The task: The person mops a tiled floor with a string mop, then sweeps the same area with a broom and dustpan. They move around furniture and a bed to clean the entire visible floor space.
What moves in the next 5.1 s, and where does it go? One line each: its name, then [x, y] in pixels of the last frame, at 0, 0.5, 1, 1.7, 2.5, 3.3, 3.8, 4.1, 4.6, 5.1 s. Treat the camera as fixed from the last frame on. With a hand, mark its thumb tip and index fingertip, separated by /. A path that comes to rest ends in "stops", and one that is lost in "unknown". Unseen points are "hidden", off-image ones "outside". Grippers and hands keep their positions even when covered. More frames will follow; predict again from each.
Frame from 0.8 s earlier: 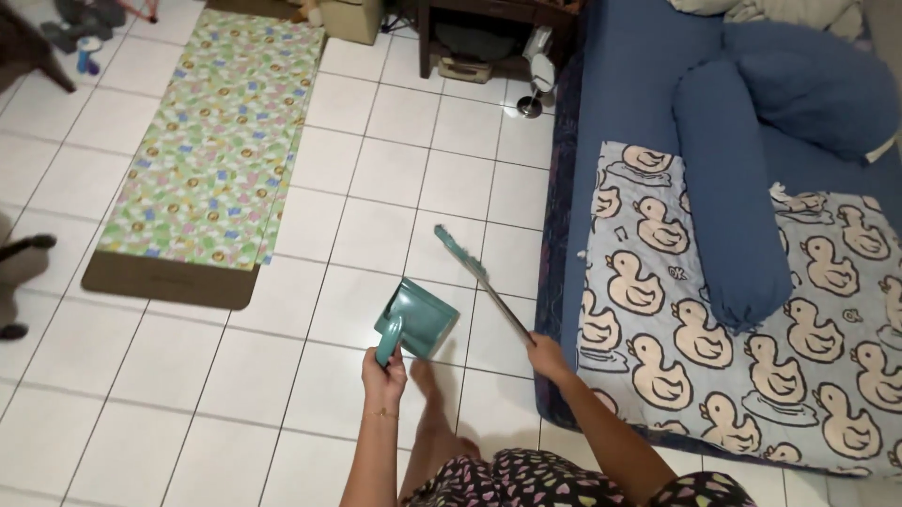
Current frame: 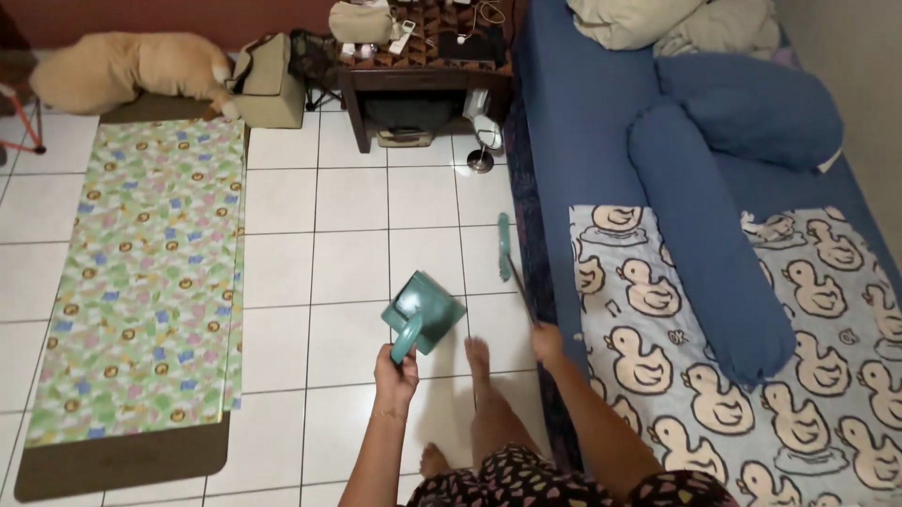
teal long-handled dustpan: [423, 314] [439, 227] [446, 194] [433, 251] [407, 266] [395, 242] [390, 222] [391, 218] [371, 205] [303, 153]
teal broom with metal handle: [513, 272] [502, 182] [499, 182] [490, 271] [454, 275] [461, 251] [475, 203] [479, 216] [413, 198] [377, 143]
left hand: [397, 345]/[397, 352] [417, 257]/[417, 258] [418, 240]/[417, 243] [399, 279]/[399, 285] [390, 280]/[391, 285] [381, 245]/[386, 249] [372, 231]/[378, 234] [371, 224]/[375, 225] [356, 213]/[362, 218] [303, 169]/[307, 175]
right hand: [532, 327]/[528, 333] [523, 233]/[521, 240] [517, 230]/[516, 227] [499, 317]/[497, 316] [463, 323]/[463, 325] [476, 302]/[479, 296] [496, 260]/[499, 263] [487, 264]/[489, 264] [458, 241]/[457, 240] [394, 174]/[400, 178]

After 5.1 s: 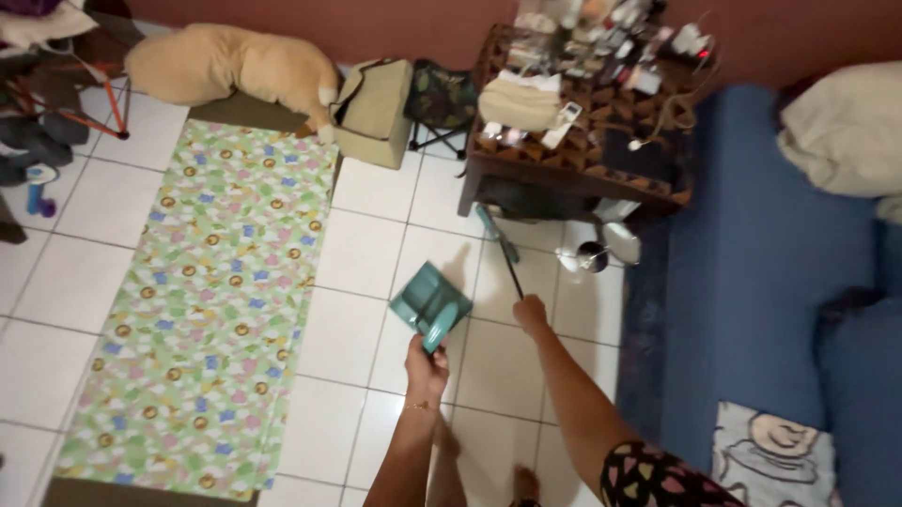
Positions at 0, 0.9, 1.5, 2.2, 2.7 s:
teal long-handled dustpan: [431, 304] [377, 276] [367, 272] [336, 242] [342, 254]
teal broom with metal handle: [506, 258] [450, 293] [432, 262] [389, 164] [397, 241]
left hand: [427, 331]/[430, 337] [369, 293]/[373, 298] [356, 287]/[361, 291] [319, 267]/[322, 272] [325, 285]/[327, 286]
right hand: [520, 308]/[523, 308] [490, 337]/[492, 328] [474, 309]/[472, 303] [429, 200]/[429, 197] [461, 237]/[454, 240]

